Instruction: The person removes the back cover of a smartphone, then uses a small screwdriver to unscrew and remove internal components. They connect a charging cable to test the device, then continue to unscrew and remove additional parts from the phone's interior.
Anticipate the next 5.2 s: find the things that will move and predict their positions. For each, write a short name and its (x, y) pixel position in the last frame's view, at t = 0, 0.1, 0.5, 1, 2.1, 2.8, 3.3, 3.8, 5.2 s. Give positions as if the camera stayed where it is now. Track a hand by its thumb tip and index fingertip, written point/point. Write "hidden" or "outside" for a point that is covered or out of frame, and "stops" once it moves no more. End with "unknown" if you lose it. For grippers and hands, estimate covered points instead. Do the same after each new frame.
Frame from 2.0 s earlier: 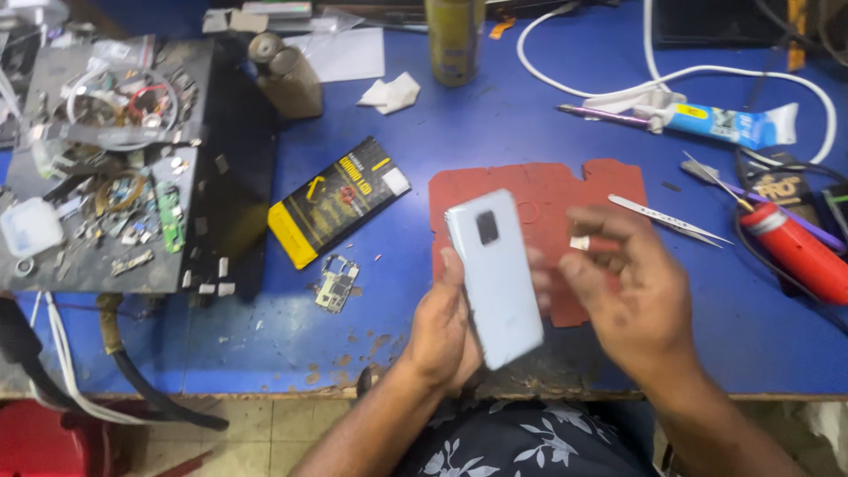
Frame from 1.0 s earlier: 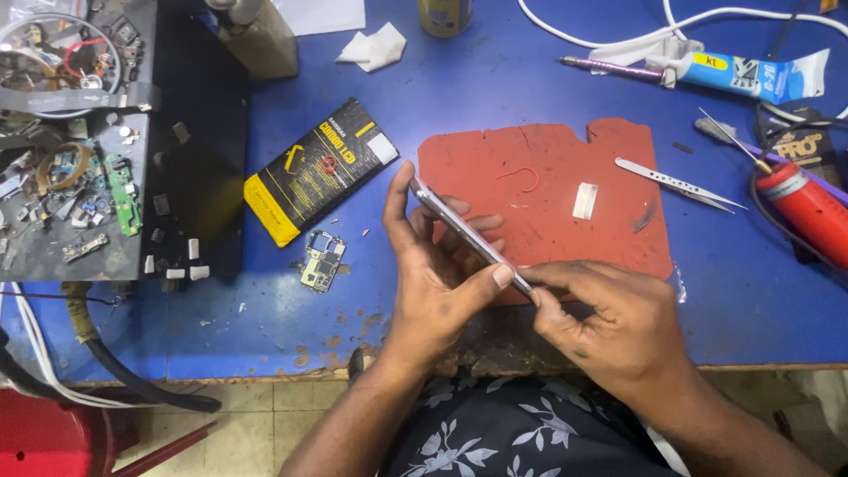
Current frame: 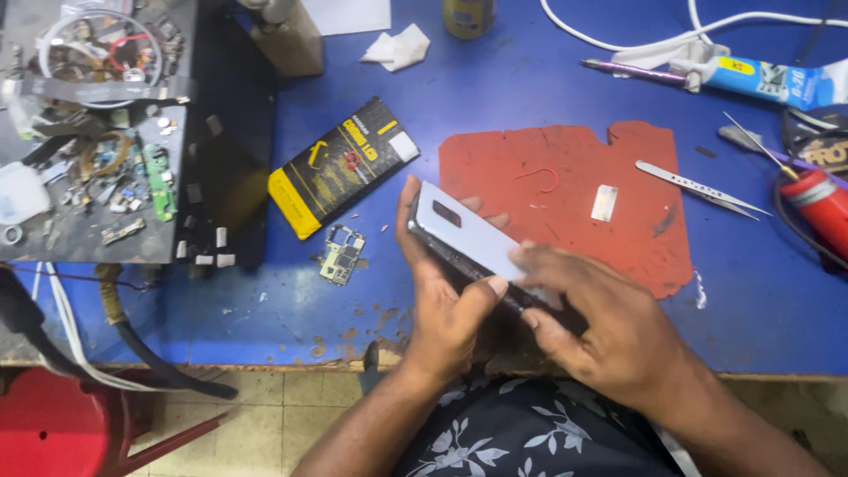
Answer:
smartphone body: (482, 268) (480, 265) (478, 272) (486, 280) (472, 268) (501, 279) (544, 267) (561, 255) (541, 251)
phone back cover: (485, 244) (489, 244) (499, 246) (534, 222) (575, 117) stops
small purple screwdriver: (640, 73) (640, 73) (640, 73) (640, 73) (640, 73) (640, 73) (640, 73) (644, 65) (519, 276)
left hand: (496, 280)/(410, 183) (494, 279)/(410, 185) (498, 286)/(416, 185) (474, 284)/(432, 184) (406, 236)/(496, 208) (479, 304)/(446, 209) (516, 308)/(525, 226) (511, 299)/(500, 212) (489, 299)/(479, 212)
right hand: (533, 317)/(530, 272) (520, 315)/(521, 255) (525, 307)/(517, 245) (570, 255)/(576, 221) (604, 213)/(609, 195) (552, 323)/(532, 251) (730, 201)/(735, 189) (649, 82)/(662, 63) (527, 311)/(531, 266)

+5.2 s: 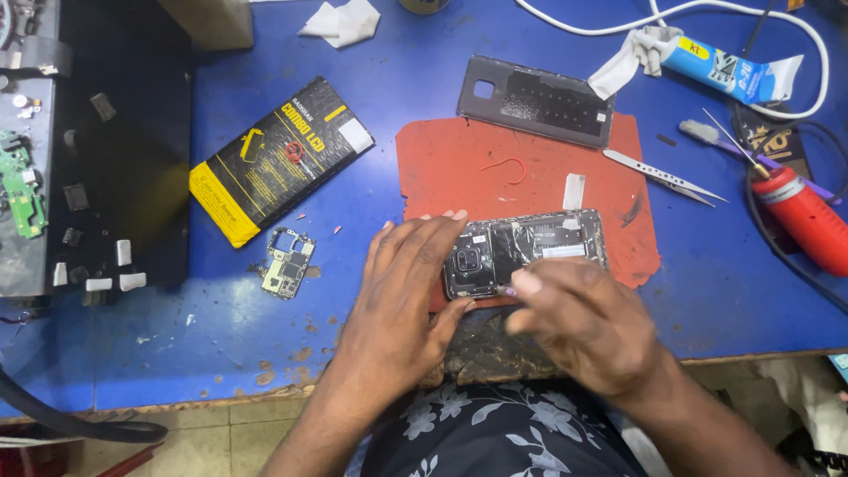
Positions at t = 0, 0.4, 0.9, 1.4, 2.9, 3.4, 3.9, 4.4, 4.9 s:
smartphone body: (525, 254) (529, 254) (542, 244) (545, 246) (519, 253) stops
small purple screwdriver: (514, 290) (500, 282) hidden hidden (493, 276) (499, 293) (458, 296) (454, 293) (460, 288)
left hand: (466, 307)/(458, 215) (471, 302)/(463, 212) (471, 303)/(460, 219) (483, 296)/(475, 214) (436, 278)/(428, 271) (433, 284)/(431, 277) (434, 296)/(438, 283) (440, 300)/(439, 287) (438, 306)/(435, 285)
right hand: (510, 319)/(519, 274) (510, 327)/(491, 285) (520, 316)/(502, 294) (535, 310)/(532, 290) (507, 289)/(504, 253) (496, 296)/(466, 285) (500, 302)/(459, 297) (506, 298)/(461, 295) (492, 292)/(468, 280)

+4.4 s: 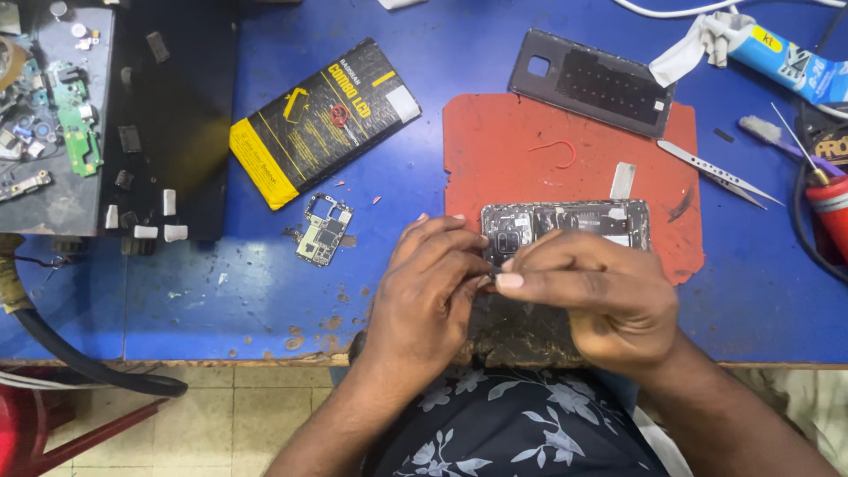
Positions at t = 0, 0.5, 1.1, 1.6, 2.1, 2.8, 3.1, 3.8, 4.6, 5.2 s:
small purple screwdriver: (511, 274) (519, 270) (528, 271) (521, 260) (491, 284) hidden hidden (516, 265) (522, 250) (518, 257)
right hand: (549, 284)/(511, 277) (535, 277)/(520, 263) (547, 281)/(535, 255) (539, 271)/(532, 238) (501, 313)/(478, 304) (519, 292)/(490, 274) (516, 285)/(490, 271) (543, 276)/(526, 248) (538, 254)/(527, 229) (549, 256)/(510, 238)

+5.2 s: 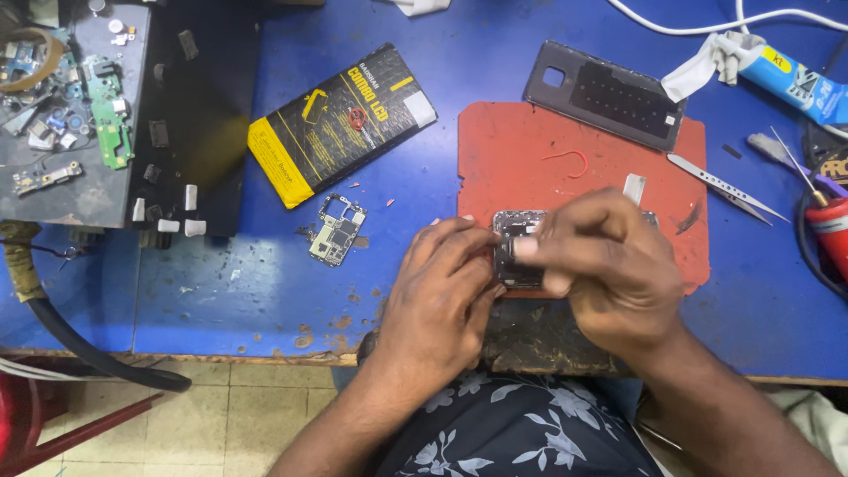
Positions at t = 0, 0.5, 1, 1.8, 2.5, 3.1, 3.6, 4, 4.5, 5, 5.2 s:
small purple screwdriver: (533, 260) (533, 258) (533, 256) (537, 250) hidden hidden hidden hidden (535, 240) (584, 225) (578, 226)
left hand: (493, 291)/(495, 264) (493, 291)/(497, 265) (483, 288)/(490, 267) (481, 261)/(475, 260) (481, 163)/(473, 159) (469, 136)/(501, 113) (478, 145)/(497, 136) (479, 161)/(498, 150) (495, 190)/(505, 178) (502, 169)/(503, 160) (498, 154)/(499, 147)
right hand: (562, 260)/(527, 240) (559, 258)/(533, 242) (552, 263)/(535, 234) (540, 252)/(548, 217) (515, 266)/(487, 274) (537, 285)/(490, 274) (544, 277)/(511, 255) (553, 267)/(515, 250) (567, 247)/(552, 218) (593, 214)/(589, 179) (587, 219)/(579, 184)

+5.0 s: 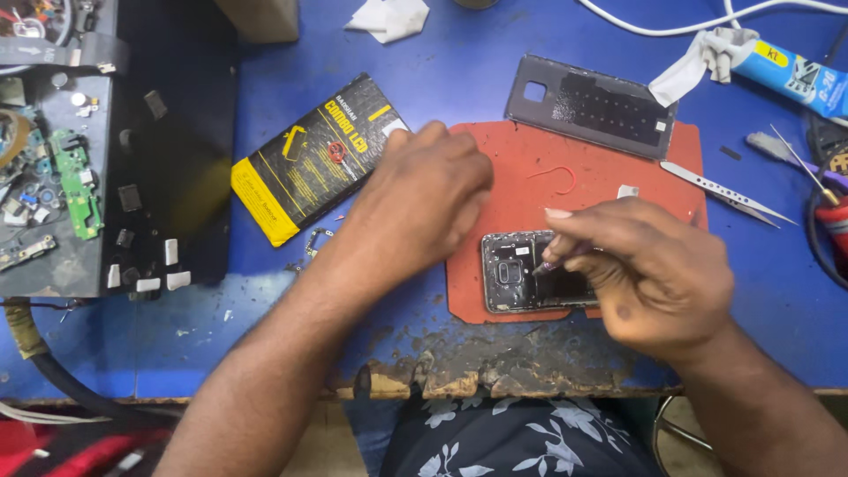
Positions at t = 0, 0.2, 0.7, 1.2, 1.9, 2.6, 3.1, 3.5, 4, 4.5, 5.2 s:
small purple screwdriver: (562, 256) (557, 256) (538, 288) (534, 276) (540, 271) (589, 227) (571, 232) (557, 239) (556, 234) (552, 231) (561, 220)
left hand: (479, 199)/(480, 189) (473, 184)/(474, 176) (473, 177)/(470, 165) (445, 148)/(456, 139) (497, 226)/(505, 218) (479, 188)/(483, 180) (487, 178)/(484, 167) (482, 162)/(486, 148) (500, 224)/(509, 216) (496, 234)/(497, 237) (487, 192)/(486, 185)
right hand: (573, 242)/(561, 210) (569, 246)/(551, 215) (582, 308)/(546, 299) (580, 282)/(547, 272) (571, 274)/(543, 258) (590, 222)/(588, 179) (585, 231)/(567, 195) (581, 239)/(536, 216) (566, 227)/(541, 205) (579, 238)/(544, 198) (566, 220)/(559, 177)

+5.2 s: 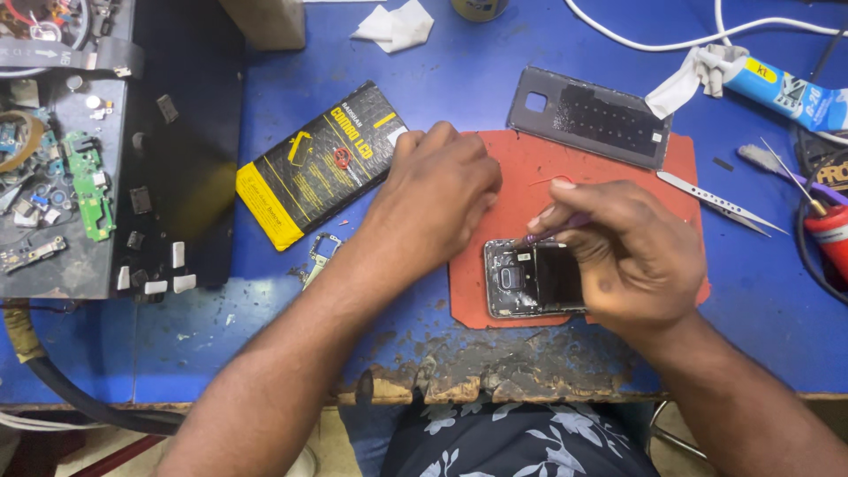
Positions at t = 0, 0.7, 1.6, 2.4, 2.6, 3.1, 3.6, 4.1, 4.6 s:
small purple screwdriver: (564, 225) hidden hidden (560, 217) (565, 214) (585, 209) (527, 250) (516, 258) (499, 255)
left hand: (491, 198)/(490, 191) (490, 171)/(496, 170) (478, 184)/(479, 167) (495, 240)/(498, 233) (490, 247)/(491, 242) (511, 248)/(505, 224) (488, 178)/(482, 161) (481, 174)/(484, 156) (477, 221)/(481, 222)
right hand: (569, 225)/(563, 183) (541, 255)/(500, 249) (554, 237)/(510, 224) (558, 218)/(561, 170) (556, 212)/(569, 168) (578, 203)/(599, 161) (540, 246)/(529, 217) (537, 255)/(509, 238) (536, 264)/(492, 265)

